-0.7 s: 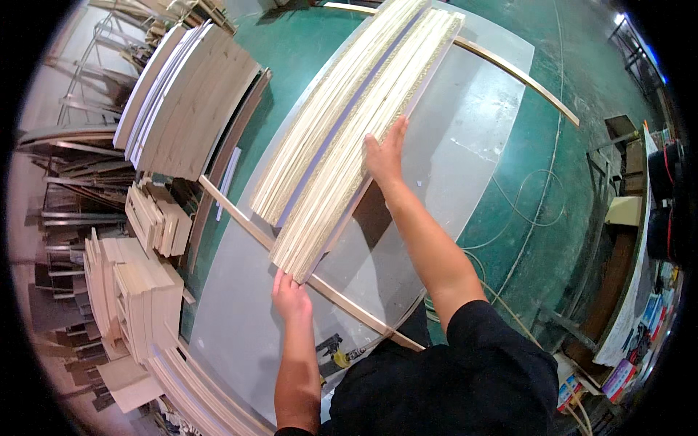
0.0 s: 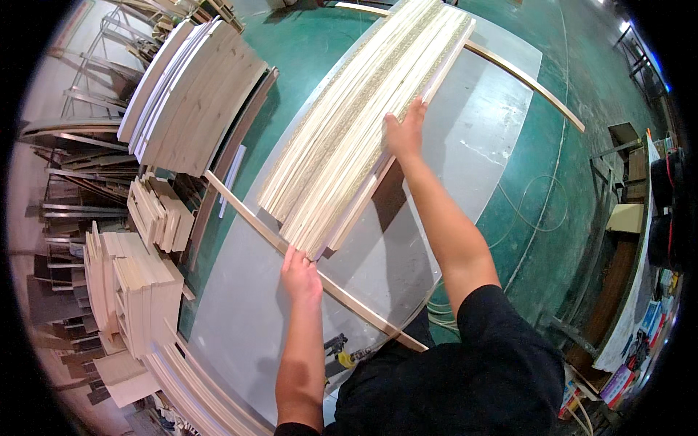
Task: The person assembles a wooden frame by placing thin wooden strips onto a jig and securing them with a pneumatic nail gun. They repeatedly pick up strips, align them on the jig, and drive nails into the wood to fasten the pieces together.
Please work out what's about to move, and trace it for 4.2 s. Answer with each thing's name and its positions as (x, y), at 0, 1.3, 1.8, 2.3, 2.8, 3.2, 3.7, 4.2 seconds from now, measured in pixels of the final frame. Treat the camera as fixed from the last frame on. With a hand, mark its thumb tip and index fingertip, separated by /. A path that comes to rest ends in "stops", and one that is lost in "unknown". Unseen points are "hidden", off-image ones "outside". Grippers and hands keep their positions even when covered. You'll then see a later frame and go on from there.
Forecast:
bundle of long pale wooden strips: (376, 129) (361, 125) (371, 129) (367, 128) (373, 108) (377, 98) (381, 98) (373, 111)
left hand: (301, 251)/(295, 240) (266, 216)/(248, 206) (285, 163)/(280, 172) (290, 163)/(283, 171) (335, 86)/(318, 83) (356, 59)/(331, 61) (367, 58)/(341, 60) (360, 63)/(333, 59)
right hand: (386, 115)/(420, 100) (375, 155)/(401, 139) (341, 215)/(373, 192) (339, 212)/(372, 190) (409, 95)/(432, 94) (403, 96)/(424, 93) stops

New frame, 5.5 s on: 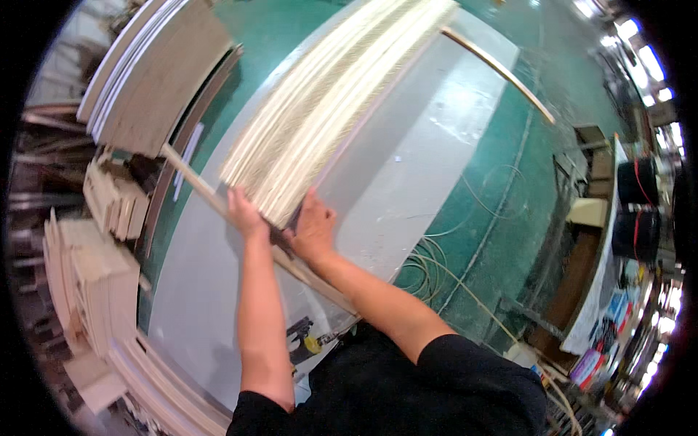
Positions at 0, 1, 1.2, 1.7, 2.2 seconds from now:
bundle of long pale wooden strips: (333, 98) (326, 105) (320, 109) (322, 112) (317, 116)
left hand: (236, 188)/(241, 178) (232, 179)/(225, 173) (219, 163)/(221, 161) (245, 154)/(235, 149) (243, 154)/(236, 150)
right hand: (289, 229)/(316, 188) (289, 225)/(315, 186) (290, 224)/(309, 194) (290, 221)/(301, 217) (287, 222)/(298, 214)

